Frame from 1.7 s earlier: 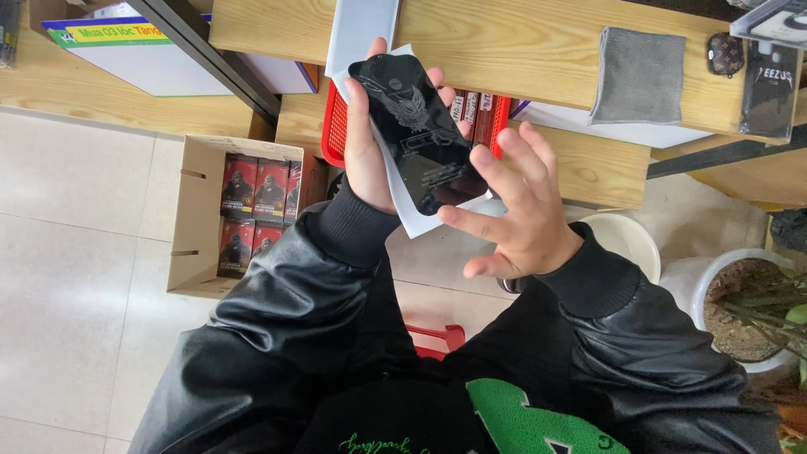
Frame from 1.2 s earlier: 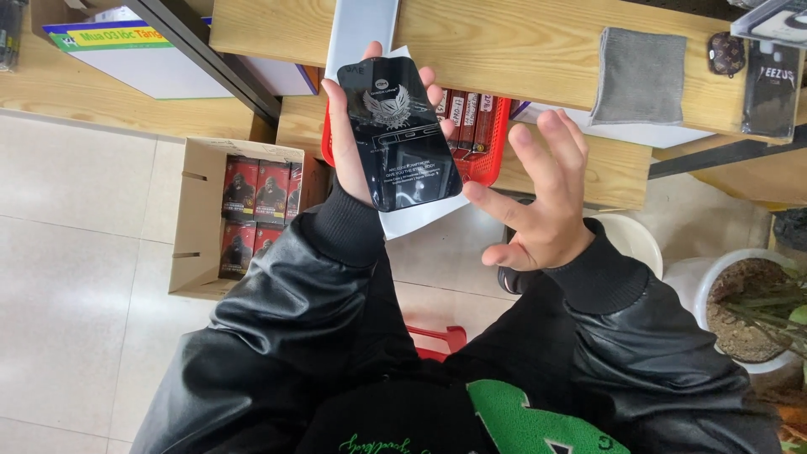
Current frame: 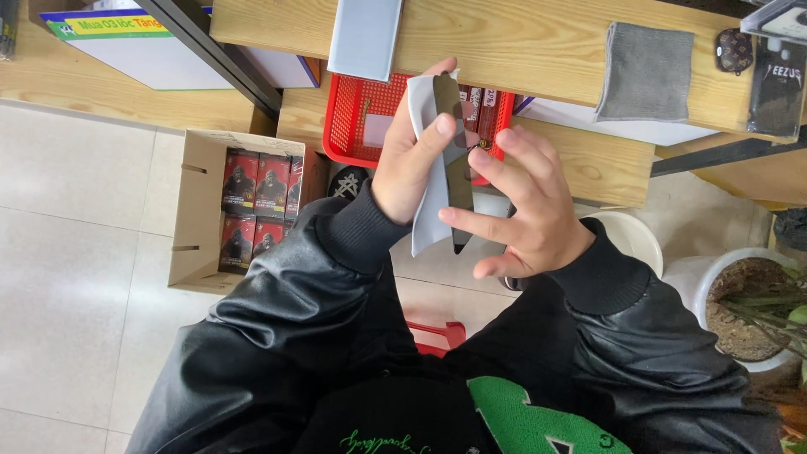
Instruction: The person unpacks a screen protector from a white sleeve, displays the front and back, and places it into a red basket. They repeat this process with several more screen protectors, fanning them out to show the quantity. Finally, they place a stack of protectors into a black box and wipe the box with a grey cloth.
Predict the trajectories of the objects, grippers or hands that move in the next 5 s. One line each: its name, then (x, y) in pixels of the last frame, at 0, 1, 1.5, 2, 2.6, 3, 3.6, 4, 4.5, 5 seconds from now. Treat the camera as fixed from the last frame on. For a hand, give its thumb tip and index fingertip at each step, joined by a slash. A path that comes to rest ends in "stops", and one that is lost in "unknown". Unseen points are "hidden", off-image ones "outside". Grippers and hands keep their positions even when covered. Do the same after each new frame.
black glass screen protector: (454, 158) (485, 177) (499, 169) (562, 148) (566, 150) (564, 148) (563, 147) (562, 147) (559, 151) (560, 155)
white translucent sleeve: (429, 170) (470, 159) (477, 159) (444, 145) stops
left hand: (448, 121)/(449, 65) (510, 202)/(502, 98) (517, 208)/(491, 93) (470, 139)/(459, 69) (477, 140)/(466, 74) stops
right hand: (485, 281)/(441, 213) (545, 129)/(540, 135) (508, 173)/(501, 98) (640, 107)/(556, 66) (641, 121)/(541, 86) (642, 114)/(538, 92) (640, 107)/(538, 96) (640, 104)/(535, 94) (639, 113)/(550, 75) (639, 116)/(549, 75)

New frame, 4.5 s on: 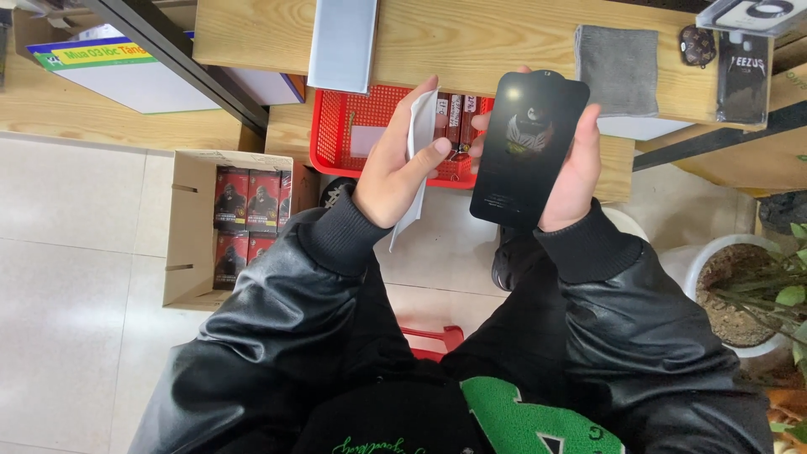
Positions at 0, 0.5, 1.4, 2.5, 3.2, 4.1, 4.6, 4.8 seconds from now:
black glass screen protector: (528, 148) (530, 152) (528, 149) (518, 150) (461, 134) (444, 123) (461, 131) (485, 138)
white translucent sleeve: (419, 149) (420, 152) (419, 153) (440, 148) (432, 235) (429, 229) (427, 227) (446, 158)
left hand: (446, 140)/(431, 83) (447, 140)/(435, 83) (448, 142)/(433, 85) (469, 162)/(453, 95) (427, 126)/(486, 144) (403, 116)/(479, 128) (426, 132)/(483, 135) (458, 160)/(483, 118)
right hand: (596, 107)/(515, 77) (599, 110)/(515, 76) (596, 108)/(511, 76) (577, 118)/(517, 74) (538, 112)/(515, 72) (532, 116)/(487, 97) (532, 133)/(511, 81) (539, 132)/(529, 79)

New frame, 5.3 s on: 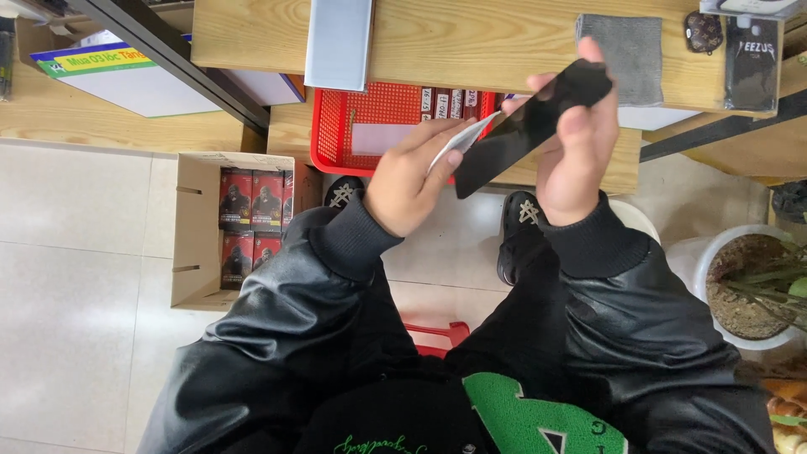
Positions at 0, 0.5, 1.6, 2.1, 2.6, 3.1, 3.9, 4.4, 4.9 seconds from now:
black glass screen protector: (535, 126) (568, 104) hidden hidden hidden hidden hidden hidden hidden
white translucent sleeve: (462, 143) (459, 141) (451, 180) (453, 183) (425, 149) (419, 147) (462, 185) (453, 199) (441, 177)
left hand: (453, 152)/(470, 122) (439, 150)/(454, 130) (464, 143)/(459, 144) (469, 142)/(465, 143) (395, 86)/(409, 94) (361, 78)/(352, 133) (467, 139)/(452, 152) (451, 143)/(449, 160) (402, 109)/(423, 141)
right hand: (571, 110)/(584, 49) (648, 85)/(622, 44) (476, 152)/(473, 120) (470, 152)/(471, 125) (420, 204)/(441, 219) (429, 219)/(430, 227) (512, 135)/(506, 163) (483, 141)/(483, 163) (431, 189)/(432, 203)

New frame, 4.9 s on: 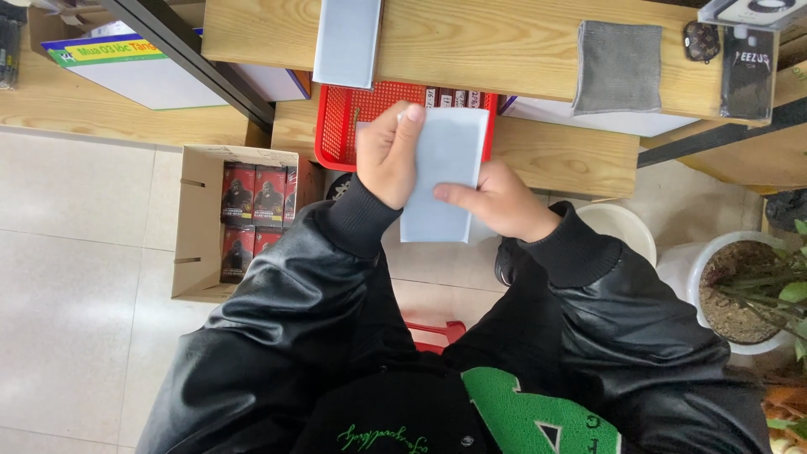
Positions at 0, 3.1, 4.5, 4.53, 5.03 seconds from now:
white translucent sleeve: (444, 173) (431, 109) (423, 113) (422, 112) (416, 102)
left hand: (409, 106)/(427, 137) (427, 109)/(426, 88) (425, 104)/(420, 95) (425, 103)/(420, 95) (419, 95)/(413, 89)

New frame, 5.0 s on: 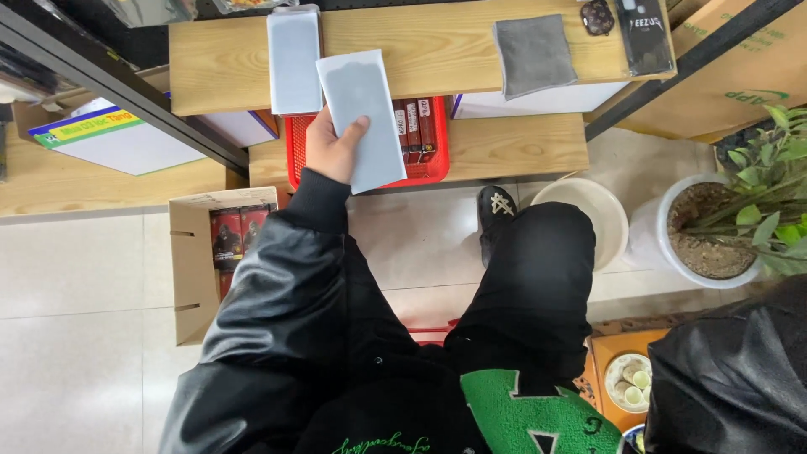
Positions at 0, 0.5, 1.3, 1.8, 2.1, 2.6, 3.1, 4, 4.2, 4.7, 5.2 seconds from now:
white translucent sleeve: (362, 120) (295, 85) (293, 52) hidden hidden hidden hidden hidden hidden hidden hidden
stack of screen protectors in white sleeves: (294, 62) (294, 62) (294, 62) (281, 18) (374, 42) (393, 1) (397, 25) (401, 24) (402, 29) (372, 30) (374, 81)
left hand: (363, 114)/(357, 110) (294, 78)/(274, 68) (324, 69)/(283, 43) (314, 73)/(274, 41) (401, 94)/(361, 42) (397, 64)/(369, 17) (395, 65)/(383, 45) (405, 75)/(392, 57) (405, 75)/(393, 60) (380, 79)/(421, 63) (407, 115)/(411, 87)

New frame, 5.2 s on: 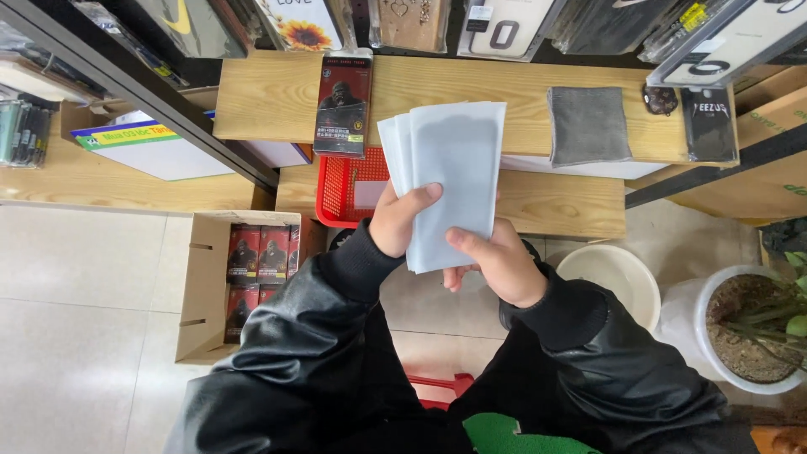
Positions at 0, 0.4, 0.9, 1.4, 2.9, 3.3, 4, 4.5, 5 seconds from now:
stack of screen protectors in white sleeves: (446, 184) (448, 183) (452, 174) (452, 171) (462, 159) (467, 154) (476, 142) (513, 131) (438, 151)
left hand: (457, 183)/(462, 149) (431, 186)/(439, 141) (441, 172)/(436, 130) (419, 169)/(424, 131) (406, 156)/(412, 129) (408, 147)/(410, 123) (396, 154)/(398, 119) (383, 153)/(398, 114) (439, 162)/(425, 139)
right hand: (446, 227)/(437, 250) (450, 221)/(435, 249) (457, 218)/(437, 239) (460, 214)/(437, 237) (482, 198)/(453, 214) (488, 195)/(457, 206) (508, 187)/(471, 195) (509, 194)/(484, 200) (458, 193)/(492, 151)

